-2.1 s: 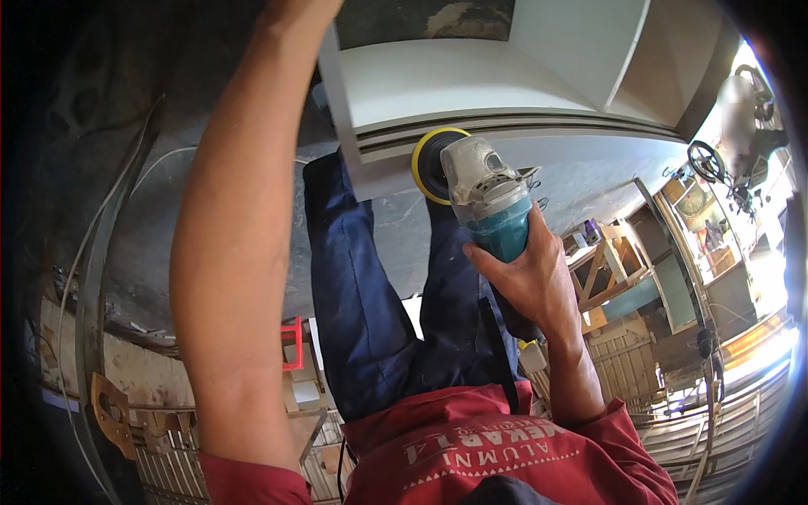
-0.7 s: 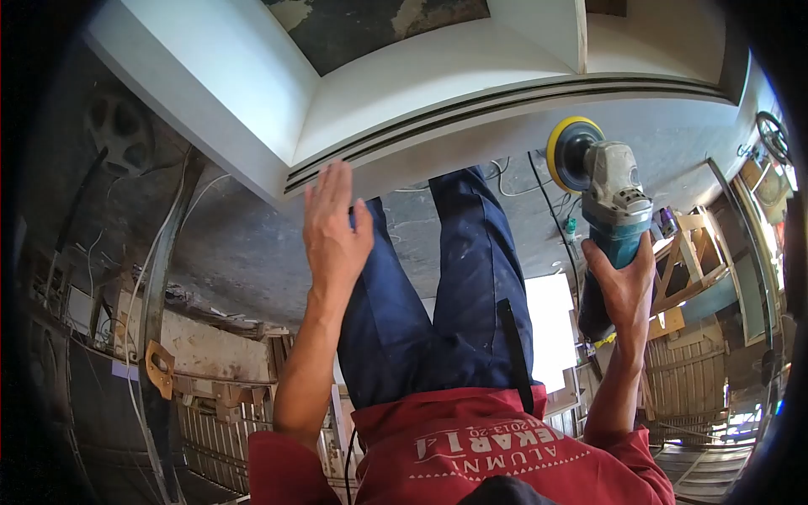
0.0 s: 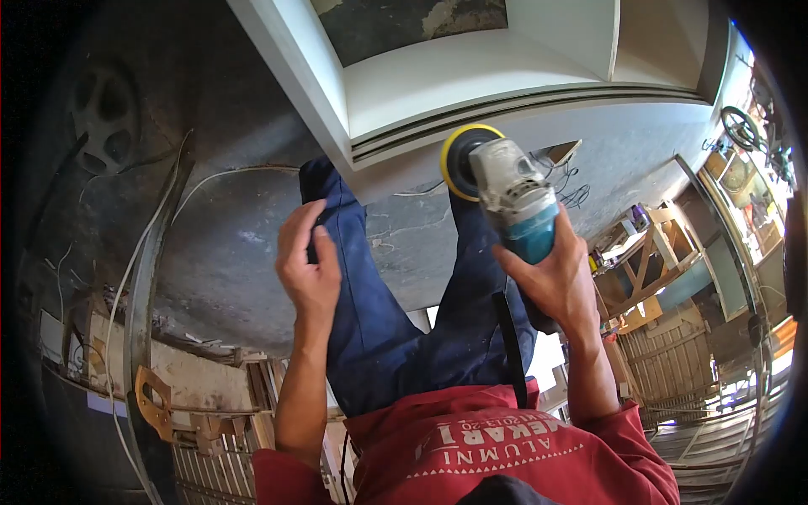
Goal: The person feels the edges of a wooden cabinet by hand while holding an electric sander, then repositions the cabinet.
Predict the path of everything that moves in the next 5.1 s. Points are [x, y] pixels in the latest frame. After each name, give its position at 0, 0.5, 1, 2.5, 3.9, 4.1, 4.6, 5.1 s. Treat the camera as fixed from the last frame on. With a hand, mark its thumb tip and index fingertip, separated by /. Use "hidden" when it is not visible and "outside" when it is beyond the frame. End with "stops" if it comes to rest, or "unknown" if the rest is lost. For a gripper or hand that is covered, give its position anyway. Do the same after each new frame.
teal electric sander with yellow disc: [518, 205] [504, 189] [635, 151] [651, 143] [710, 224] [720, 203] [729, 177] [724, 139]
left hand: [322, 229]/[324, 203] [317, 219]/[318, 189] [479, 161]/[475, 109] [538, 143]/[536, 102] [665, 113]/[660, 89] [688, 114]/[686, 92] [711, 122]/[710, 108] [666, 113]/[662, 86]
right hand: [502, 247]/[537, 215] [495, 233]/[532, 209] [630, 177]/[641, 168] [655, 172]/[663, 164] [708, 233]/[705, 225] [719, 214]/[716, 206] [730, 187]/[727, 182] [728, 156]/[727, 152]

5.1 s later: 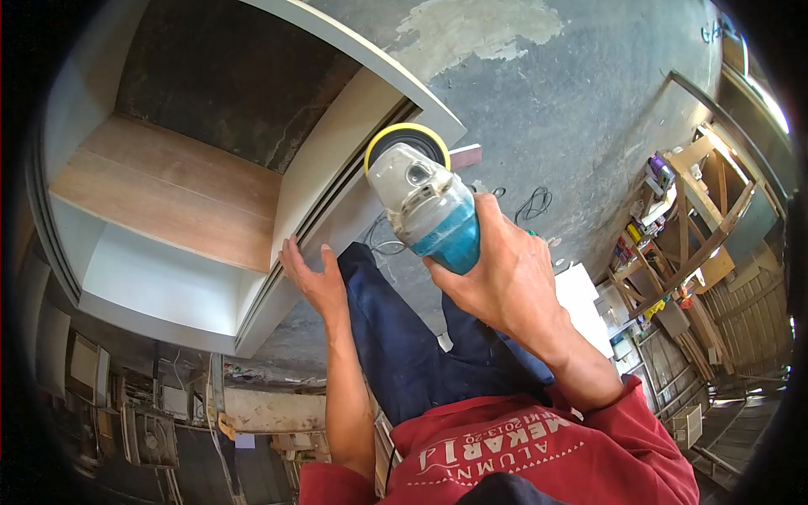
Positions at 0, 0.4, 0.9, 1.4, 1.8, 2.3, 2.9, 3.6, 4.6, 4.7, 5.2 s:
teal electric sander with yellow disc: [429, 212] [424, 195] [417, 186] [415, 192] [411, 196] [406, 207] [559, 225] [426, 195] [427, 188] stops
left hand: [327, 248]/[293, 233] [334, 249]/[297, 231] [335, 249]/[296, 231] [334, 249]/[296, 231] [335, 250]/[297, 231] [330, 251]/[294, 232] [417, 151]/[416, 111] [329, 274]/[282, 267] unknown
right hand: [440, 260]/[478, 221] [432, 241]/[468, 201] [426, 236]/[464, 199] [427, 239]/[462, 202] [426, 241]/[461, 204] [427, 253]/[458, 214] [538, 267]/[576, 237] [438, 243]/[469, 200] [438, 236]/[470, 194] stops

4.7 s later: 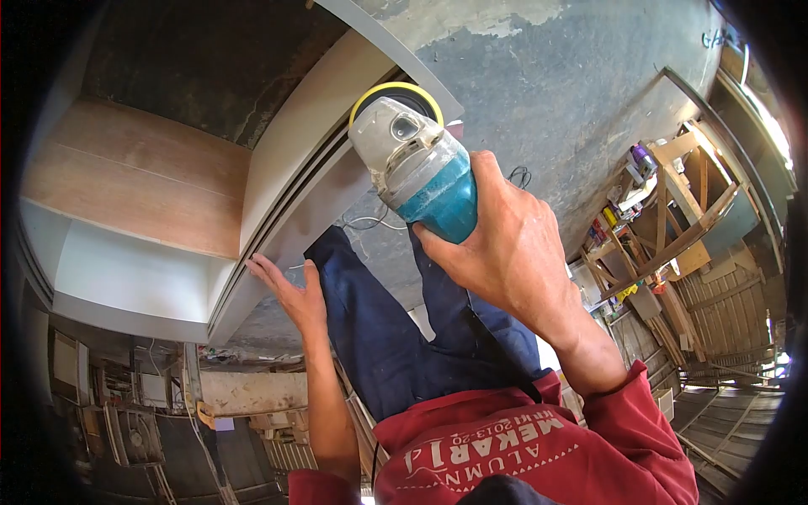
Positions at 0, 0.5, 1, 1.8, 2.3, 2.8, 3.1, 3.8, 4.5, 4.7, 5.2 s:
teal electric sander with yellow disc: [422, 173] [425, 176] [405, 201] [440, 235] [428, 186] [357, 238] [310, 290] [463, 243] [294, 288] [299, 286] [379, 216]
right hand: [432, 229]/[470, 184] [435, 231]/[472, 183] [419, 250]/[455, 205] [435, 285]/[474, 236] [423, 240]/[468, 206] [364, 284]/[390, 246] [326, 322]/[336, 287] [435, 286]/[479, 241] [307, 322]/[317, 297] [309, 321]/[322, 296] [366, 265]/[409, 223]

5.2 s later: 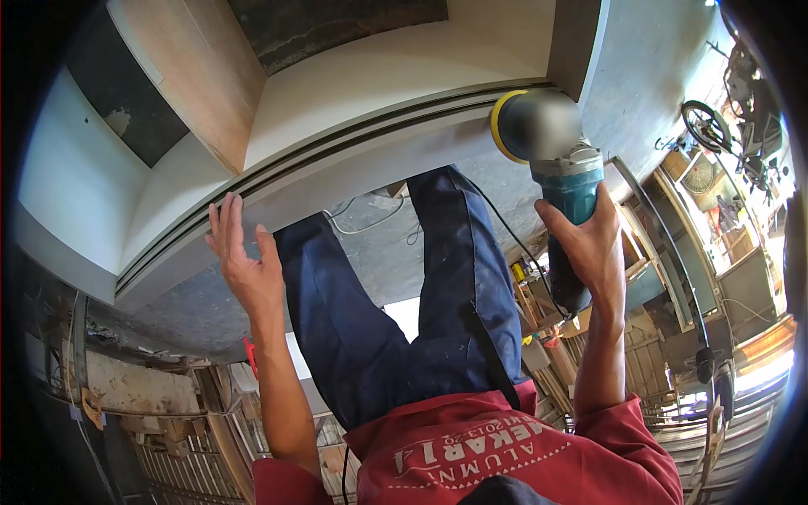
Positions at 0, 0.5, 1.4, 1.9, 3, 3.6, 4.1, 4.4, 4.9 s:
teal electric sander with yellow disc: [563, 169] [441, 199] [481, 185] [610, 235] [550, 197] [528, 174] [585, 179] [540, 192] [422, 277]
left hand: [257, 229]/[236, 195] [204, 285]/[178, 266] [220, 275]/[193, 250] [448, 159]/[450, 113] [353, 195]/[334, 149] [328, 210]/[297, 162] [267, 233]/[237, 194] [234, 260]/[211, 228] [146, 279]/[124, 288]
right hand: [540, 205]/[566, 186] [423, 248]/[468, 210] [456, 232]/[495, 199] [592, 265]/[600, 241] [539, 241]/[567, 217] [527, 220]/[558, 197] [568, 215]/[586, 190] [520, 246]/[546, 202] [401, 331]/[438, 275]

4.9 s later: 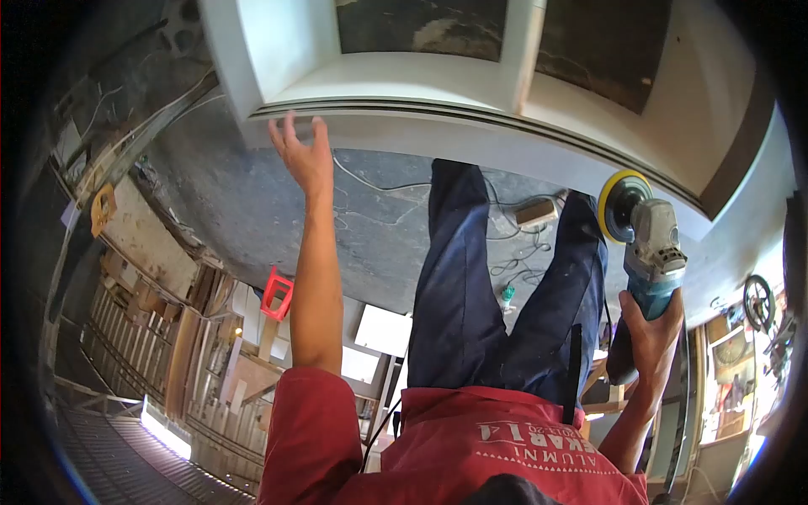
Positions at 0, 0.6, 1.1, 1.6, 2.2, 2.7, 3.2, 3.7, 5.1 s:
teal electric sander with yellow disc: [653, 261] [591, 265] [613, 302] [522, 318] [325, 251] [249, 178] [242, 162] [242, 158] [264, 165]
left hand: [322, 121]/[281, 111] [392, 135]/[390, 112] [310, 113]/[273, 106] [262, 105]/[251, 115] [252, 138]/[251, 114] [216, 155]/[222, 138] [212, 165]/[216, 145] stops
right hand: [625, 292]/[650, 269] [545, 310]/[595, 276] [574, 333]/[614, 305] [483, 339]/[526, 319] [297, 277]/[338, 258] [225, 201]/[252, 197] [221, 183]/[244, 178] [220, 181]/[245, 174] [239, 184]/[270, 178]

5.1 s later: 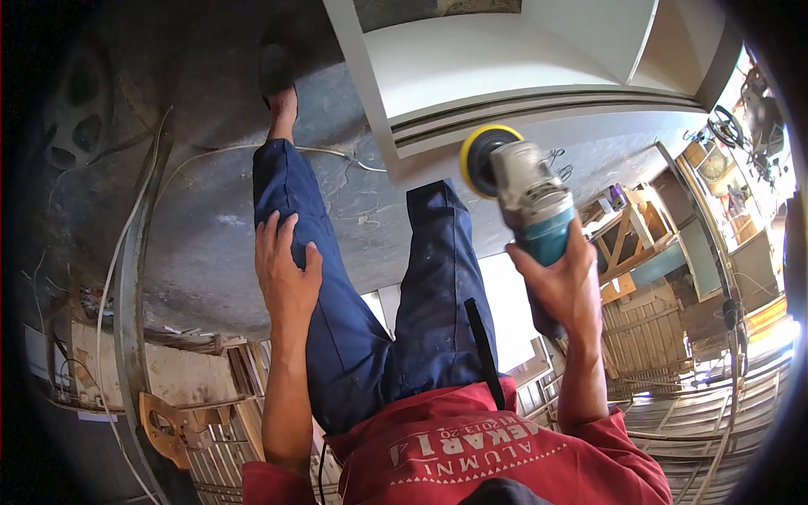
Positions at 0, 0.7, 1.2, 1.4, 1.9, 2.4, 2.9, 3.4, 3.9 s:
teal electric sander with yellow disc: [537, 206] [535, 210] [558, 194] [610, 192] [615, 289] [639, 359] [609, 448] [603, 471] hidden
left hand: [305, 244]/[291, 215] [369, 217]/[372, 184] [309, 228]/[310, 203] [377, 216]/[381, 183] [543, 154]/[555, 110] [370, 234]/[351, 187] [168, 243]/[152, 197] [78, 211]/[80, 148] unknown
right hand: [513, 246]/[548, 218] [518, 250]/[553, 221] [543, 230]/[572, 205] [591, 219]/[604, 205] [601, 310]/[603, 287] [624, 376]/[622, 356] [599, 461]/[597, 439] [596, 480]/[596, 464] unknown

